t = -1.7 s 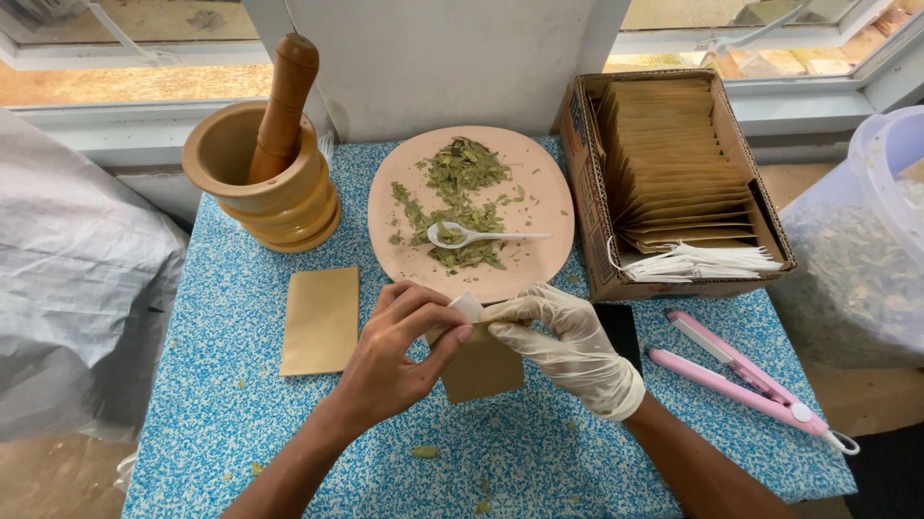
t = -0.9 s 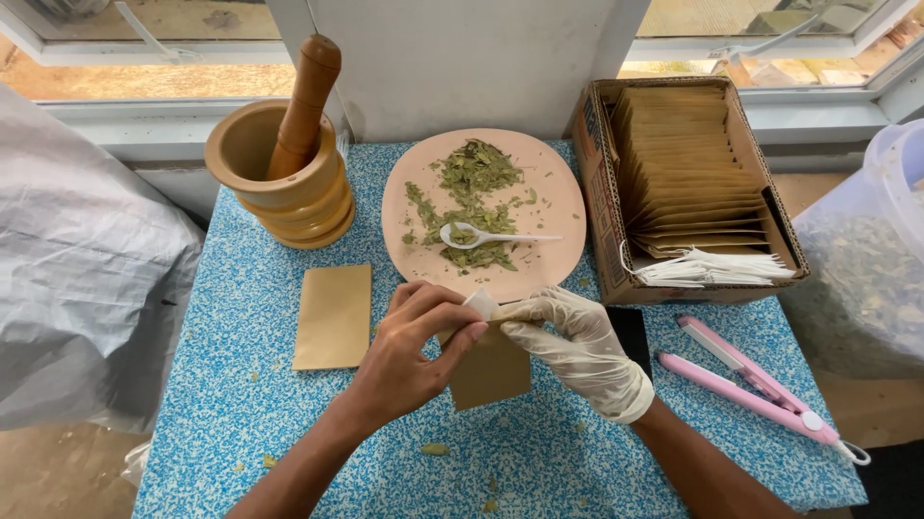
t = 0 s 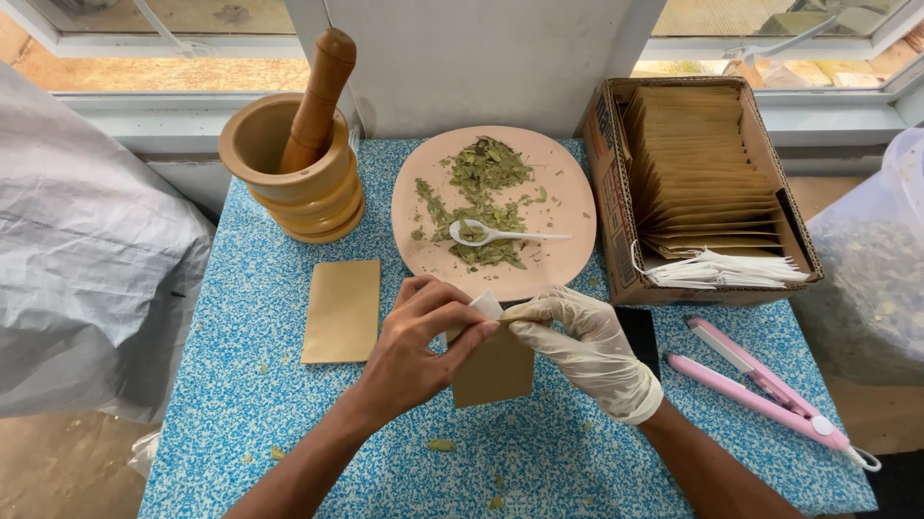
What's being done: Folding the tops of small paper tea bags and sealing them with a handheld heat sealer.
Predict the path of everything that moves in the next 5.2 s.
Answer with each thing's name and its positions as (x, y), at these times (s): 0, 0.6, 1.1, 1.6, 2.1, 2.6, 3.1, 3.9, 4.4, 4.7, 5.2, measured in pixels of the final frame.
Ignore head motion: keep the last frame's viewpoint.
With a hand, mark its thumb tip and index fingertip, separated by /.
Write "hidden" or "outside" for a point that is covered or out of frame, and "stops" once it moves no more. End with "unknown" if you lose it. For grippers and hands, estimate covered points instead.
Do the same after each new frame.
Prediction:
filled white tea bag: (478, 311) (481, 311) (477, 317) (477, 316) (466, 310) (466, 309) (452, 313) (473, 311) (473, 317) (473, 318) (477, 325)
left hand: (491, 328)/(489, 329) (491, 329)/(491, 326) (495, 333)/(487, 331) (491, 332)/(485, 332) (483, 320)/(474, 325) (481, 319)/(475, 324) (485, 327)/(470, 326) (485, 329)/(481, 329) (487, 335)/(481, 332) (491, 336)/(480, 335) (496, 348)/(491, 343)
right hand: (510, 324)/(507, 315) (512, 325)/(506, 319) (514, 323)/(510, 319) (511, 327)/(507, 323) (494, 339)/(506, 340) (505, 339)/(510, 343) (513, 324)/(524, 328) (511, 338)/(511, 333) (507, 335)/(504, 328) stops

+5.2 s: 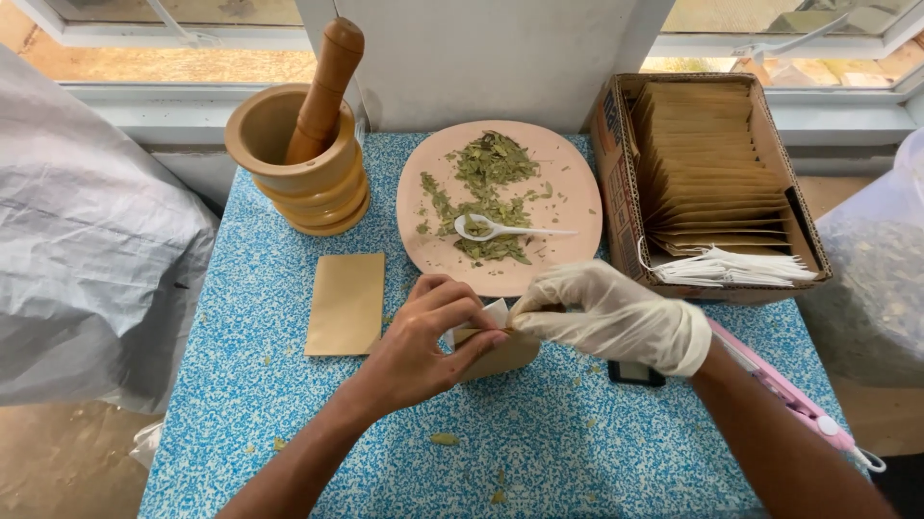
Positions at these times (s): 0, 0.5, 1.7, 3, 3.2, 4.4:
filled white tea bag: (482, 319) (489, 324) (452, 322) (482, 270) (500, 298) (491, 288)
left hand: (501, 342)/(497, 337) (508, 350)/(501, 346) (503, 315)/(472, 318) (492, 309)/(497, 289) (493, 321)/(504, 315) (481, 311)/(495, 317)

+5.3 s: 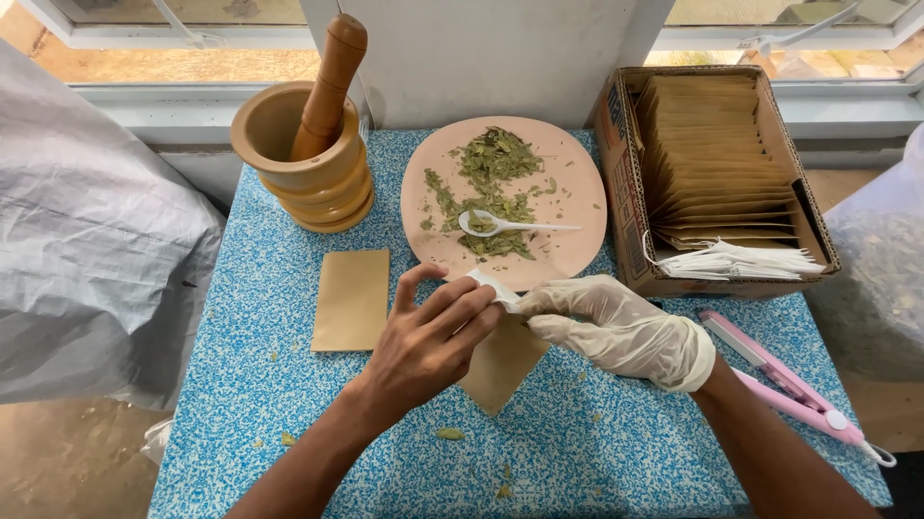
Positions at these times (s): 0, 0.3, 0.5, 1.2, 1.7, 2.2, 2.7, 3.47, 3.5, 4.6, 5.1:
brown kraft paper pouch: (497, 358) (500, 349) (495, 363) (498, 337) (498, 315) (493, 310) (494, 296) (488, 292) (488, 292) (491, 291) (508, 287)
filled white tea bag: (491, 290) (496, 292) (499, 301) (475, 283) (481, 288) (483, 287) (472, 291) (465, 282) stops
left hand: (483, 306)/(500, 313) (485, 308)/(500, 315) (488, 307)/(500, 315) (495, 303)/(486, 294) (498, 303)/(493, 301) (499, 304)/(494, 301) (502, 307)/(487, 304) (503, 301)/(473, 296) (503, 300)/(472, 297) (504, 303)/(469, 295) (496, 301)/(476, 294)
right hand: (524, 321)/(509, 328) (516, 346)/(505, 328) (514, 348)/(503, 333) (536, 313)/(526, 303) (512, 308)/(517, 304) (504, 306)/(504, 305) (511, 298)/(515, 289) (515, 292)/(512, 280) (515, 292)/(511, 279) (501, 316)/(497, 280) (546, 312)/(540, 276)

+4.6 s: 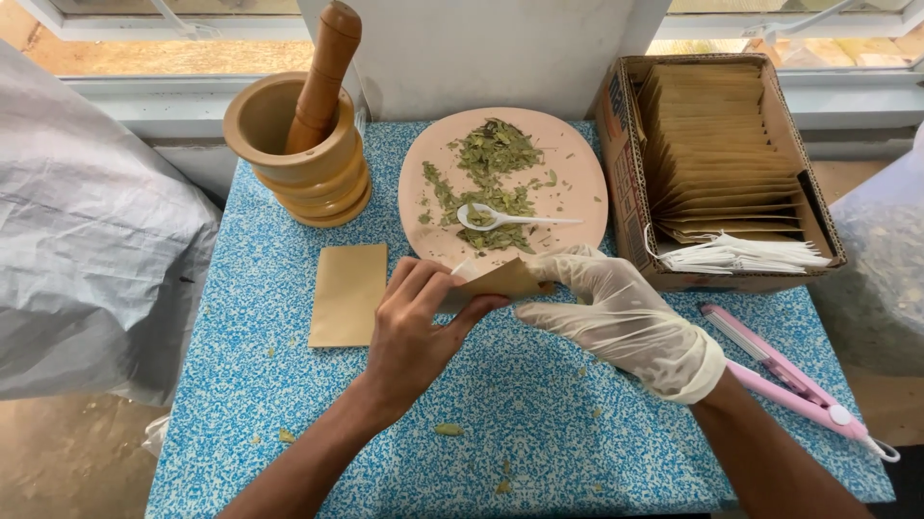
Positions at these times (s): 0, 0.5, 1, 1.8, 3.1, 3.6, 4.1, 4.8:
brown kraft paper pouch: (488, 285) (506, 282) (515, 286) (517, 287) (528, 270) (527, 273) (534, 263) (534, 268)
filled white tea bag: (459, 275) (461, 273) (458, 271) (448, 272) (437, 279) (434, 282) (436, 290) (434, 295)
left hand: (501, 298)/(467, 290) (493, 296)/(473, 288) (491, 293)/(475, 285) (481, 280)/(468, 278) (475, 272)/(464, 279) (478, 273)/(461, 281) (486, 286)/(462, 291) (483, 286)/(462, 298)
right hand: (498, 312)/(494, 275) (544, 307)/(538, 270) (554, 308)/(551, 273) (556, 307)/(549, 283) (598, 285)/(569, 273) (591, 288)/(566, 270) (598, 284)/(577, 258) (585, 290)/(564, 270)

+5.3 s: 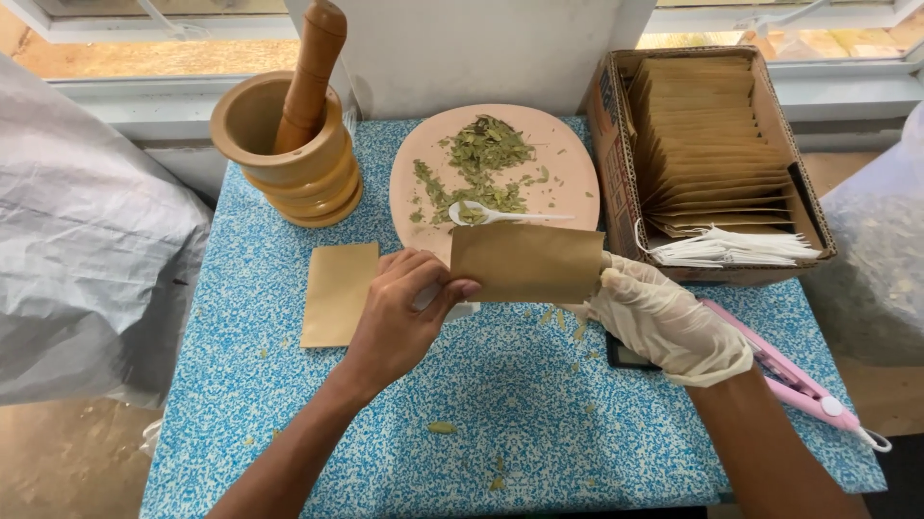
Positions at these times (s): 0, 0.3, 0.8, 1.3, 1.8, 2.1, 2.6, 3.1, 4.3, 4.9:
brown kraft paper pouch: (525, 265) (531, 263) (533, 267) (520, 288) (516, 290) (511, 289) (509, 283) (511, 291) (511, 293) (523, 286)
filled white tea bag: (427, 294) (431, 292) (433, 286) (441, 256) (436, 256) (434, 250) (438, 253) (438, 252) (435, 251) (439, 257)
left hand: (473, 287)/(455, 299) (479, 290)/(457, 297) (479, 287)/(459, 288) (456, 263)/(455, 268) (452, 259)/(453, 265) (449, 257)/(446, 263) (450, 260)/(448, 266) (451, 261)/(447, 266) (448, 258)/(445, 265) (461, 268)/(454, 268)
right hand: (603, 270)/(566, 253) (616, 270)/(575, 254) (633, 270)/(597, 259) (594, 292)/(556, 285) (593, 289)/(553, 280) (582, 289)/(549, 285) (558, 285)/(539, 281) (559, 283)/(556, 272) (573, 292)/(543, 277) (568, 284)/(529, 288)

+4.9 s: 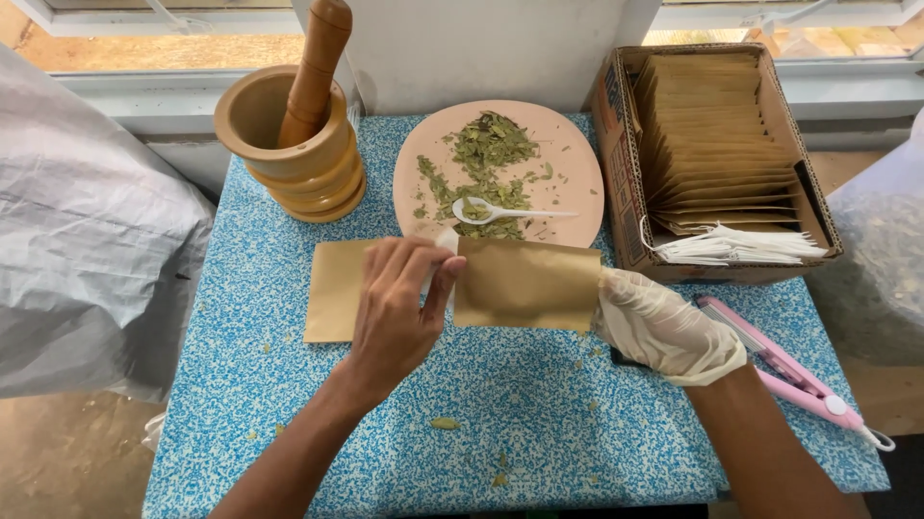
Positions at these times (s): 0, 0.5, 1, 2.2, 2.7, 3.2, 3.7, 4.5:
brown kraft paper pouch: (525, 284) (493, 318) (474, 312) (476, 324) (449, 293) (462, 295) (457, 287) (451, 284)
filled white tea bag: (442, 254) (520, 268) (504, 259) (509, 272) (574, 241) (560, 252) (542, 262) (538, 269)
left hand: (464, 265)/(456, 265) (541, 390)/(524, 275) (527, 351)/(513, 262) (510, 358)/(519, 286) (493, 312)/(470, 247) (517, 321)/(479, 248) (515, 308)/(469, 241) (513, 306)/(464, 235)
right hand: (571, 282)/(532, 286) (532, 261)/(504, 287) (540, 264)/(499, 291) (509, 278)/(506, 274) (539, 258)/(569, 238) (537, 260)/(560, 241) (519, 276)/(543, 258) (516, 282)/(540, 264)

